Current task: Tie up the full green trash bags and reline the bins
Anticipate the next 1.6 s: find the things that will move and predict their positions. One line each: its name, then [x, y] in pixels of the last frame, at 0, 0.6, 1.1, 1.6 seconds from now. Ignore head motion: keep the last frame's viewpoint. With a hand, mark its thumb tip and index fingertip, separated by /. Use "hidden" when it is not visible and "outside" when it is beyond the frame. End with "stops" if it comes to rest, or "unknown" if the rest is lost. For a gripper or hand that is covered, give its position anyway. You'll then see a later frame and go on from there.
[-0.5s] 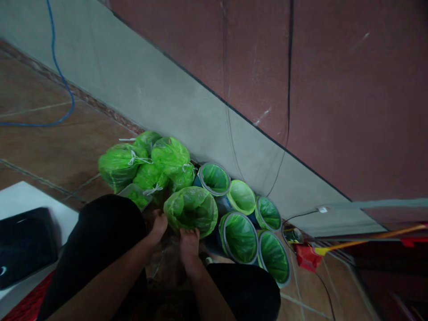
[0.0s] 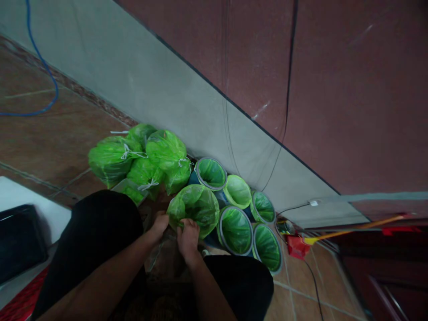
left hand: [174, 210]/[174, 212] [172, 212]/[173, 211] [172, 212]/[173, 212] [175, 206]/[175, 202]
right hand: [182, 229]/[181, 223] [190, 225]/[188, 223] [185, 231]/[180, 230] [188, 229]/[186, 225]

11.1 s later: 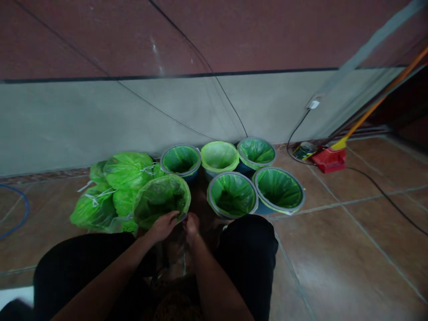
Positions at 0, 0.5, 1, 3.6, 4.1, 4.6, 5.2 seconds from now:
left hand: [175, 218]/[179, 213] [176, 222]/[180, 221] [178, 225]/[178, 221] [157, 229]/[166, 221] [152, 232]/[156, 234] [158, 238]/[167, 226] [151, 241]/[159, 239]

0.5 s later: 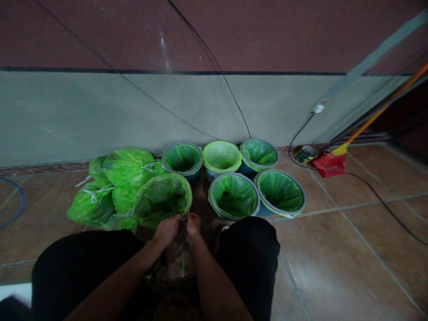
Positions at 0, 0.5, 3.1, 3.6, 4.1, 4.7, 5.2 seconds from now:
left hand: [177, 222]/[181, 220] [179, 225]/[179, 221] [158, 228]/[167, 220] [153, 231]/[157, 233] [159, 238]/[169, 226] [152, 240]/[160, 238] [149, 239]/[160, 233]
right hand: [187, 212]/[186, 215] [189, 209]/[187, 212] [185, 218]/[182, 217] [174, 231]/[172, 231] [184, 222]/[181, 223] [175, 236]/[172, 235] [179, 232]/[176, 229]

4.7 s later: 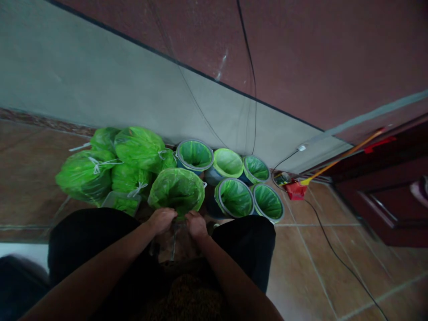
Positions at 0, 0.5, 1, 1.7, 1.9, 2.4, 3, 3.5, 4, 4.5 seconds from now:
bin lined with a green bag: [177, 193] [177, 193] [179, 193] [185, 191] stops
left hand: [168, 221]/[174, 221] [166, 220]/[175, 216] [151, 203]/[155, 201] [166, 214]/[171, 215] [167, 211]/[170, 214] [164, 209]/[169, 212] [167, 197]/[153, 190] [170, 189]/[154, 180] [177, 189]/[171, 180] [177, 190]/[172, 183]

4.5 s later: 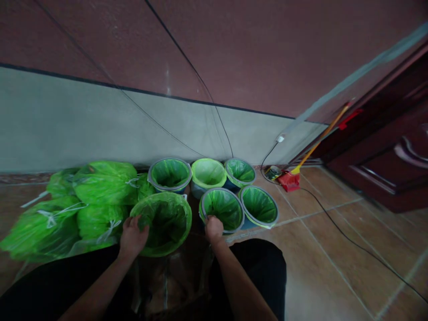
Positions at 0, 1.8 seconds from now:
grey bin rim ring: [222, 210] [158, 223]
left hand: [147, 224]/[142, 217] [131, 221]/[133, 219]
right hand: [208, 221]/[207, 222] [190, 225]/[190, 212]

